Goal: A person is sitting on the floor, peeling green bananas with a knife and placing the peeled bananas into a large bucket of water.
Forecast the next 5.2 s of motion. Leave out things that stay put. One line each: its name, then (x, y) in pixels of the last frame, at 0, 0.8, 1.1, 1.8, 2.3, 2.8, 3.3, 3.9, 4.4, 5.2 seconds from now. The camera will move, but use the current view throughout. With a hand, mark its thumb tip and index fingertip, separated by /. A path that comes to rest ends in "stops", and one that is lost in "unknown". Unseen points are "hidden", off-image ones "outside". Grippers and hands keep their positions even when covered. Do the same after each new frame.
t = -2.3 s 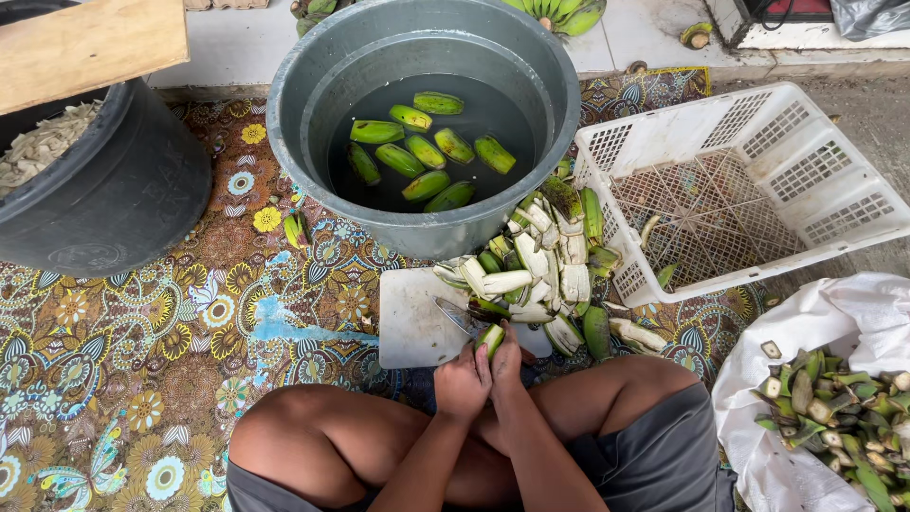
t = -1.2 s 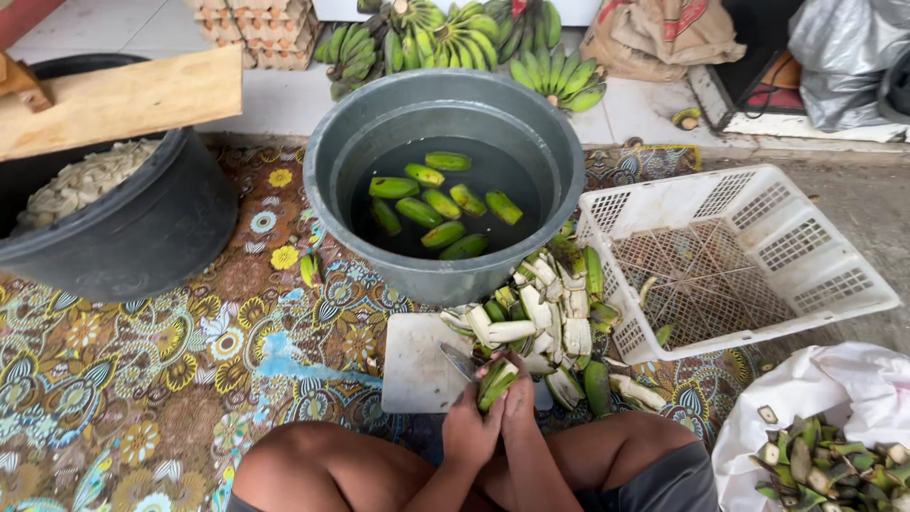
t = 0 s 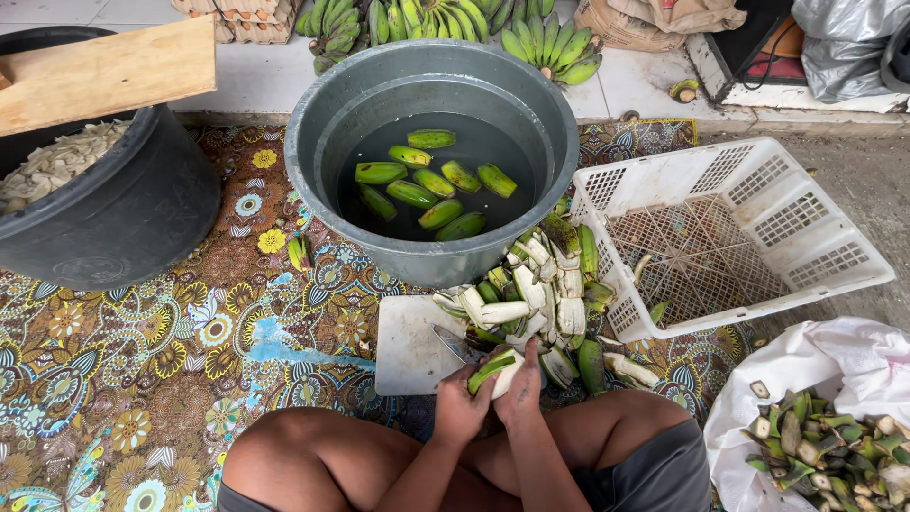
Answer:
green banana, peeled to white: (502, 374) (495, 371) (502, 370) (497, 369) (495, 375) (504, 374) (503, 381) (500, 389) (495, 379) (521, 360)
left hand: (493, 382)/(490, 378) (478, 381)/(475, 376) (498, 384)/(496, 386) (479, 393)/(476, 390) (483, 395)/(482, 395) (493, 390)/(488, 369) (488, 395)/(487, 380) (487, 401)/(485, 379) (471, 388)/(469, 397) (486, 344)/(461, 318)
right hand: (537, 345)/(502, 361) (536, 350)/(505, 354) (544, 351)/(518, 356) (518, 345)/(500, 359) (515, 336)/(485, 361) (523, 337)/(492, 350) (525, 342)/(490, 356) (522, 347)/(491, 362) (523, 352)/(498, 368) (534, 355)/(532, 341)

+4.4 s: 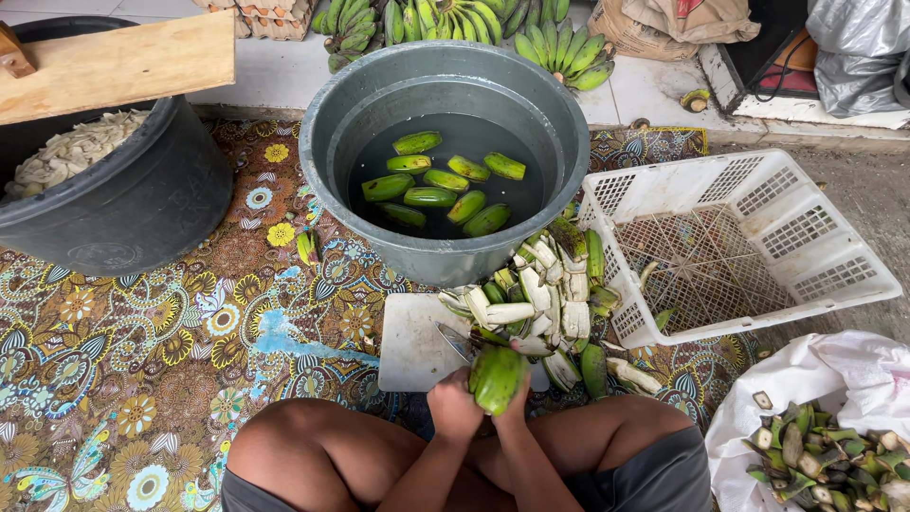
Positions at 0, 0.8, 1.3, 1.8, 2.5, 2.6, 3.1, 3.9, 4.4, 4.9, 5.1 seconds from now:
green banana, peeled to white: (499, 380) (525, 361) (524, 336) (457, 336) (40, 162) (56, 170) hidden hidden hidden hidden hidden
green banana peel: hidden (479, 322) (509, 311) stops
left hand: (474, 388)/(472, 396) (492, 344)/(468, 318) (521, 366)/(519, 338) (463, 354)/(461, 346) (50, 168)/(34, 175) (36, 153)/(33, 160) (387, 173)/(386, 184) (421, 224)/(422, 235) (423, 200)/(414, 208) (436, 212)/(437, 222) (433, 218)/(435, 227)
right hand: (527, 353)/(502, 368) (538, 357)/(537, 343) (523, 349)/(535, 324) (528, 346)/(518, 341) (522, 325)/(510, 320) (523, 318)/(505, 312) (491, 158)/(484, 156) (495, 200)/(499, 216) (507, 206)/(511, 220) (495, 212)/(494, 220) (486, 210)/(487, 219)

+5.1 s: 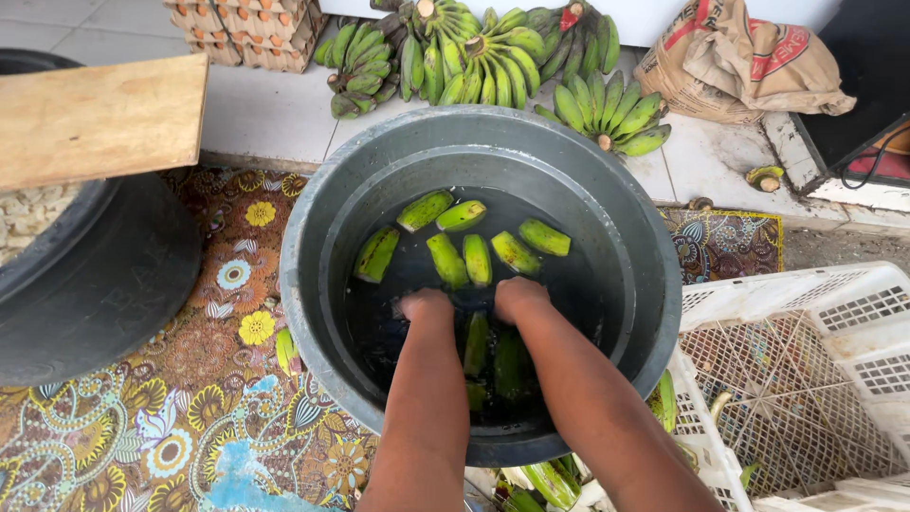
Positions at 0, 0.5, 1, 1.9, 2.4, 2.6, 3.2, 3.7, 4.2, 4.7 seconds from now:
green banana with trimmed ends: (475, 344) (468, 340) (488, 360) outside outside outside outside outside outside outside
kitchen knife: (478, 499) (478, 499) (478, 499) hidden hidden hidden hidden (470, 488) (485, 501) (483, 482)
left hand: (438, 318)/(440, 323) (450, 279)/(453, 285) (492, 305)/(490, 299) outside/(470, 506) outside/(476, 507) outside outside/(463, 494) outside/(410, 483) outside/(397, 489) outside/(398, 494)
right hand: (506, 310)/(507, 320) (468, 325)/(466, 318) (503, 388)/(504, 344) outside/(500, 507) outside/(494, 510) outside outside/(491, 508) outside outside outside

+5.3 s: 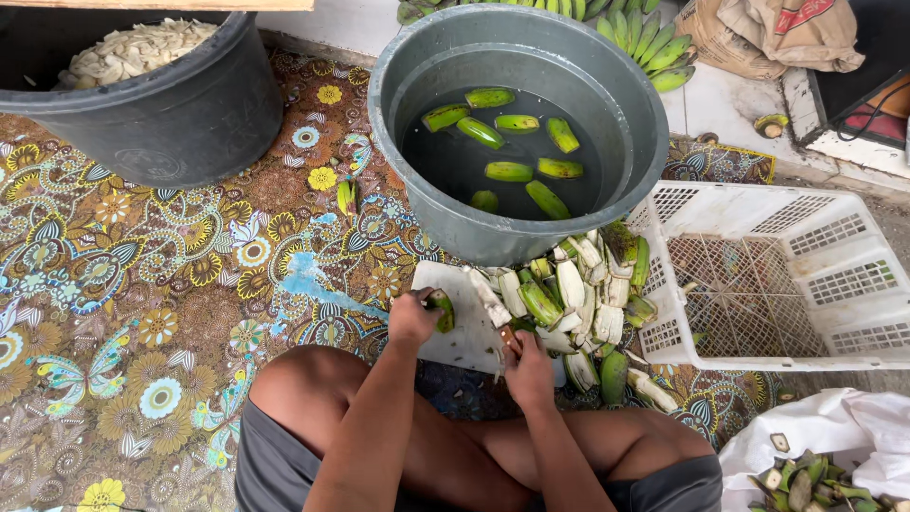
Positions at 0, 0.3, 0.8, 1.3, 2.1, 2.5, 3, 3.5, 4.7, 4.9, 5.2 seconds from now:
kitchen knife: (500, 319) (506, 308) (477, 339) (498, 327) (476, 328) (477, 329) (478, 328) (479, 331) (479, 336) (477, 341) (492, 334)
right hand: (513, 352)/(520, 344) (513, 349)/(523, 341) (494, 372)/(489, 368) (503, 347)/(504, 346) (495, 360)/(489, 359) (495, 359)/(489, 357) (497, 358)/(491, 356) (495, 358)/(493, 357) (505, 365)/(504, 367) (501, 376)/(507, 389) (509, 362)/(508, 364)

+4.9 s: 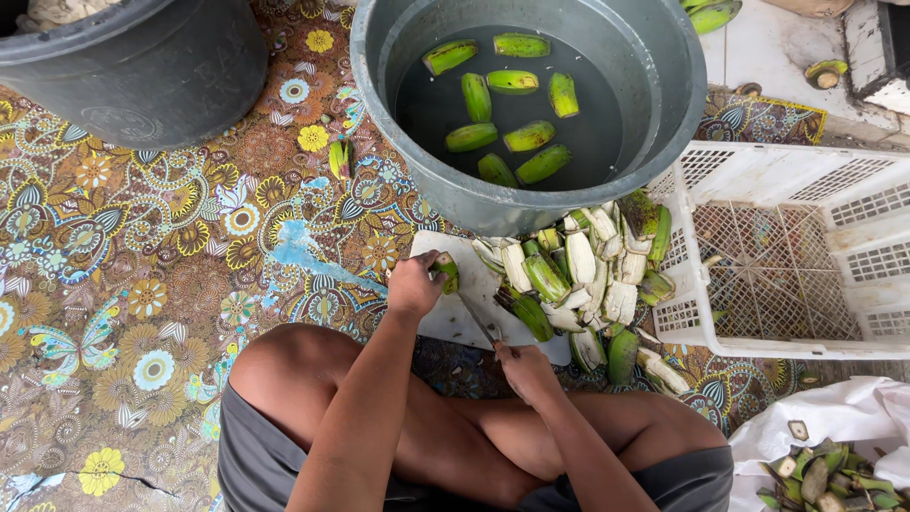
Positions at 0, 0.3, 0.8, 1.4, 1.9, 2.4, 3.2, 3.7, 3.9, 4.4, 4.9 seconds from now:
green banana with trimmed ends: (446, 274) (447, 275) (446, 274) (445, 273) (445, 274) (446, 274) (446, 274) (445, 274) (444, 275) (441, 276) (514, 310)
kitchen knife: (479, 319) (495, 313) (482, 309) (482, 315) (481, 320) (480, 310) (482, 310) (480, 312) (480, 313) (479, 318) (486, 291)
left hand: (441, 285)/(437, 265) (441, 286)/(435, 266) (440, 284)/(435, 264) (439, 284)/(432, 264) (439, 286)/(432, 264) (438, 284)/(434, 265) (438, 285)/(434, 265) (437, 286)/(431, 266) (438, 286)/(431, 265) (437, 285)/(429, 267) (502, 333)/(501, 314)
right hand: (503, 356)/(509, 368) (511, 343)/(511, 343) (502, 343)/(501, 338) (505, 349)/(503, 351) (504, 356)/(501, 360) (498, 344)/(497, 339) (501, 341)/(497, 338) (502, 345)/(502, 345) (506, 351)/(502, 353) (498, 350)/(501, 358) (542, 318)/(506, 307)

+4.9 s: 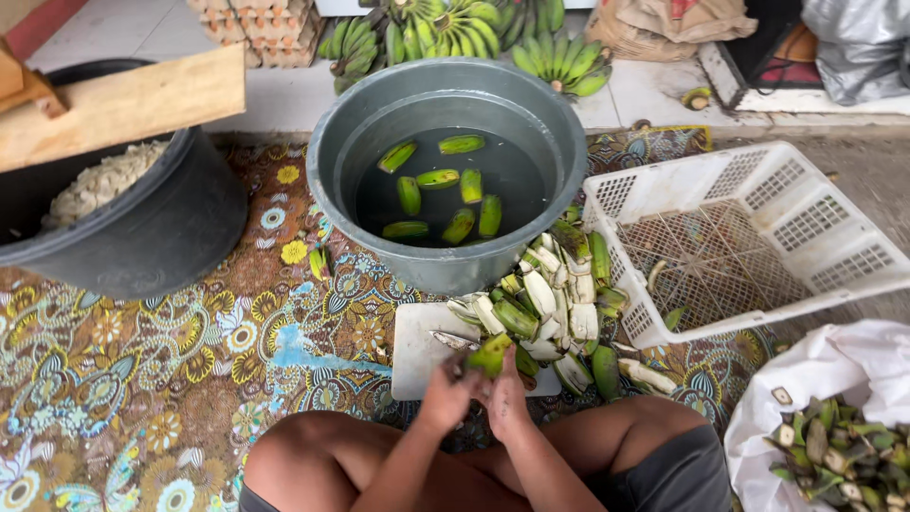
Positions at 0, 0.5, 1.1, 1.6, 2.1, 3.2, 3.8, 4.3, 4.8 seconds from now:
green banana with trimmed ends: (489, 356) (506, 375) (493, 374) (506, 373) (494, 366) (486, 377) (490, 388) (498, 376) (508, 379)
left hand: (482, 378)/(480, 362) (493, 387)/(496, 399) (481, 387)/(482, 405) (496, 391)/(491, 394) (492, 380)/(486, 387) (482, 380)/(485, 390) (481, 377)/(482, 397) (493, 391)/(496, 381) (497, 395)/(502, 400)
right hand: (515, 356)/(483, 355) (518, 369)/(501, 370) (506, 365)/(498, 388) (523, 354)/(505, 377) (513, 355)/(499, 354) (503, 364)/(502, 382) (506, 367)/(499, 374) (525, 357)/(497, 374) (546, 348)/(515, 357)

